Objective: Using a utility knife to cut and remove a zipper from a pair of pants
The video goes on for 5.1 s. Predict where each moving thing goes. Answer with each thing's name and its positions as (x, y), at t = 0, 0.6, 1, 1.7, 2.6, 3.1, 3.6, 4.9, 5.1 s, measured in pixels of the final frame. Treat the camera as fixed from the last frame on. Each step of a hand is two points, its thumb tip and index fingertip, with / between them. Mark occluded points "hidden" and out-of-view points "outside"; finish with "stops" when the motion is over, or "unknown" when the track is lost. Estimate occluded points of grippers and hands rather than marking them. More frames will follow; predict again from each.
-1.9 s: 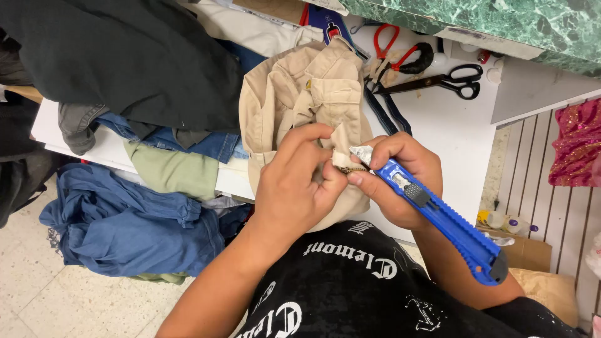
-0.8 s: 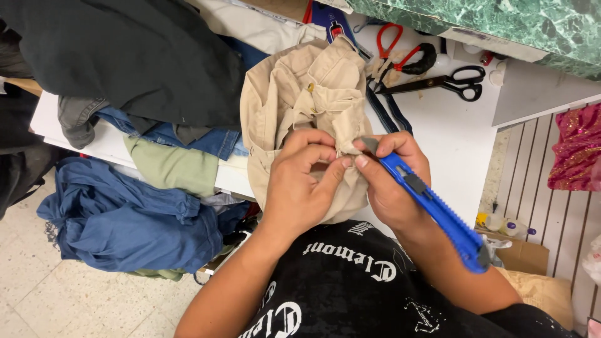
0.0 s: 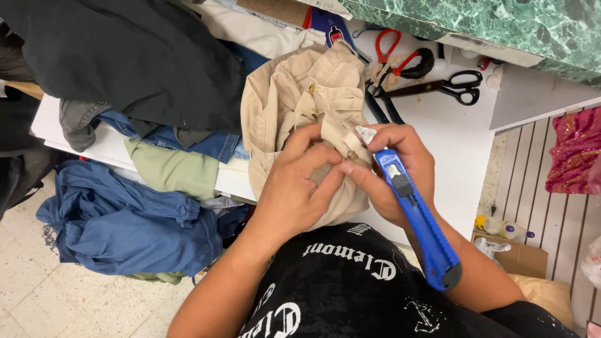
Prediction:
blue utility knife: (417, 212) (439, 261) (422, 262) (427, 259) (442, 267) (432, 262) (437, 257) (458, 237) (447, 269)
beige pants with zipper: (304, 122) (307, 124) (309, 123) (314, 123) (322, 130) (317, 130) (317, 127) (320, 136) (328, 132)
left hand: (344, 165)/(336, 167) (335, 167)/(323, 184) (349, 186)/(335, 197) (373, 205)/(364, 210) (380, 219)/(375, 219) (382, 217)/(378, 216) (361, 213)/(356, 213) (358, 200)/(359, 170) (325, 158)/(329, 152)
right hand: (348, 168)/(379, 151) (390, 228)/(380, 211) (375, 214)/(383, 210) (390, 222)/(418, 227) (418, 237)/(447, 244) (398, 224)/(425, 229) (397, 222)/(420, 215) (371, 208)/(393, 187) (397, 236)/(406, 230)

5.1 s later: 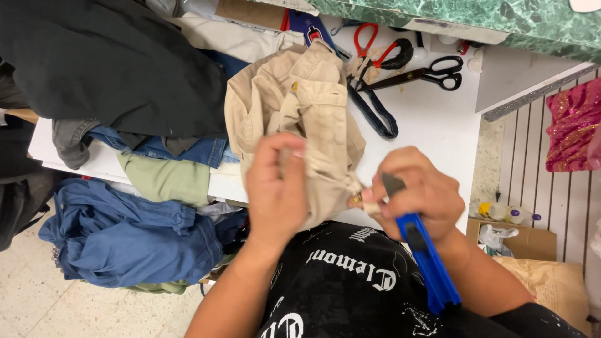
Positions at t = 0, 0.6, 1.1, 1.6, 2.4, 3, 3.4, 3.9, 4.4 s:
blue utility knife: (421, 246) (499, 186) (483, 181) (406, 186) (471, 235) (470, 238) (506, 231) (509, 234) (474, 224)
beige pants with zipper: (296, 124) (341, 113) (410, 116) (324, 124) (327, 130) (330, 126) (334, 123) stops
left hand: (296, 149)/(301, 144) (368, 182)/(383, 140) (437, 219)/(511, 206) (375, 215)/(354, 197) (419, 194)/(411, 170) (424, 209)/(410, 205) (408, 190)/(390, 202) (421, 190)/(422, 181) (416, 196)/(398, 202)
right hand: (371, 219)/(380, 212) (410, 166)/(437, 155) (439, 158)/(431, 121) (371, 160)/(390, 143) (411, 197)/(432, 181) (415, 208)/(429, 187) (422, 202)/(445, 188) (428, 199)/(451, 182) (425, 195)/(434, 172)

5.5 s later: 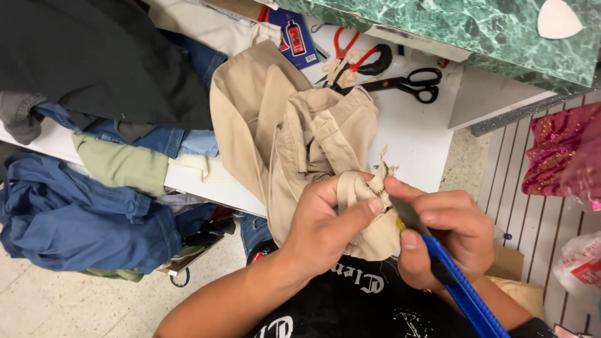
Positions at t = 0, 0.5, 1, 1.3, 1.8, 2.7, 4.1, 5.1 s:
blue utility knife: (453, 278) (445, 280) (440, 284) (471, 281) (468, 199) (439, 219) (446, 281) (453, 289)
beige pants with zipper: (296, 141) (292, 142) (291, 145) (289, 147) (292, 135) (291, 131) (305, 150) (313, 151)
left hand: (379, 202)/(377, 209) (382, 212)/(382, 193) (377, 212)/(379, 194) (374, 215)/(370, 203) (330, 192)/(310, 203) (337, 179)/(335, 174) (387, 218)/(392, 180) (387, 230)/(404, 193)
right hand: (410, 235)/(429, 214) (399, 232)/(421, 227) (397, 235)/(414, 229) (440, 233)/(456, 205) (362, 171)/(393, 166) (351, 168)/(381, 165) (399, 230)/(422, 224) (417, 242)/(436, 236)

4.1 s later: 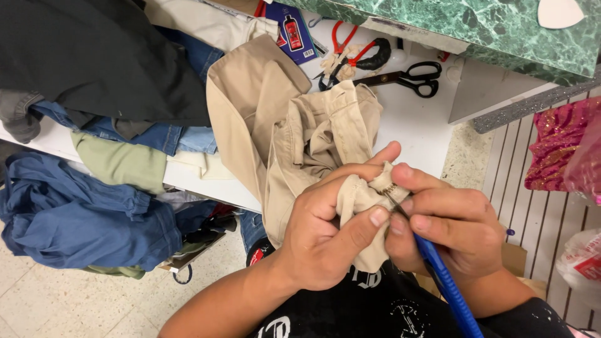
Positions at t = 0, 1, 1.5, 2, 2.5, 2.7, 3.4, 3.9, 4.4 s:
blue utility knife: (441, 276) (449, 284) (460, 283) (484, 283) (475, 285) (497, 281) (405, 257) (398, 252) (392, 247)
beige pants with zipper: (299, 146) (307, 147) (310, 145) (316, 145) (310, 147) (309, 146) (297, 150) (308, 165) (255, 131)
left hand: (381, 212)/(386, 175) (382, 225)/(399, 188) (389, 233)/(409, 206) (391, 245)/(422, 225) (379, 241)/(408, 218) (367, 266)/(390, 267) (321, 252)/(309, 262) (363, 249)/(370, 229) (328, 211)/(327, 201)
right hand: (395, 225)/(417, 219) (414, 237)/(432, 231) (414, 241)/(440, 234) (449, 245)/(478, 249) (425, 237)/(441, 236) (439, 243)/(459, 237) (329, 234)/(344, 220) (340, 229)/(378, 235) (332, 219)/(345, 210)

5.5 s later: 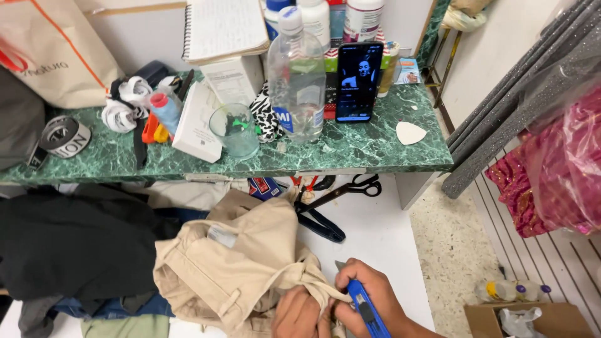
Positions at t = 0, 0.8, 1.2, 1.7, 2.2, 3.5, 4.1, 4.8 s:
blue utility knife: (364, 308) (383, 319) (411, 292) outside outside outside outside (402, 337)
beige pants with zipper: (246, 268) (245, 266) (266, 267) (266, 267) (263, 268) (260, 274) (262, 271) (270, 266)
left hand: (327, 294)/(326, 293) (321, 289)/(330, 273) (327, 312)/(315, 326) (321, 290)/(325, 301) (326, 301)/(319, 312) (317, 282)/(317, 299) (312, 300)/(310, 309) (326, 311)/(314, 321)
right hand: (339, 301)/(342, 288) (340, 300)/(339, 278) (338, 293)/(352, 266) outside (341, 311)/(347, 291) (340, 301)/(345, 281) (346, 313)/(351, 301) (374, 317)/(376, 302)

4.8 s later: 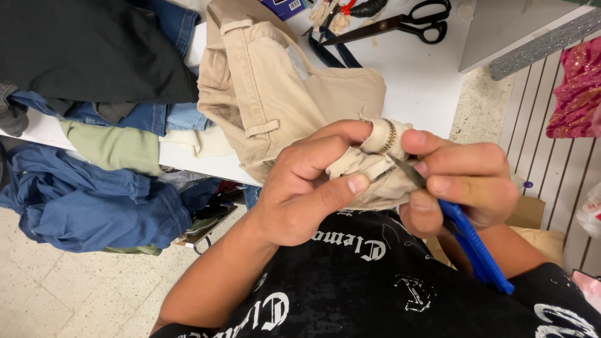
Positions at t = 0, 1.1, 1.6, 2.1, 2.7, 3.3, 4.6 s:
blue utility knife: (458, 230) (462, 236) (483, 243) (438, 206) (459, 262) (477, 233) (467, 202)
beige pants with zipper: (289, 101) (292, 100) (290, 102) (290, 114) (288, 114) (284, 115) (284, 118)
left hand: (360, 178)/(338, 184) (363, 193)/(336, 195) (358, 199)/(334, 202) (344, 220)/(336, 233) (353, 193)/(365, 185) (345, 188)/(358, 174) (346, 186)/(343, 195)
right hand: (423, 197)/(435, 182) (412, 200)/(431, 196) (435, 212)/(449, 198) (351, 188)/(372, 175) (376, 212)/(394, 216) (382, 217)/(415, 191) (388, 158)/(413, 142)

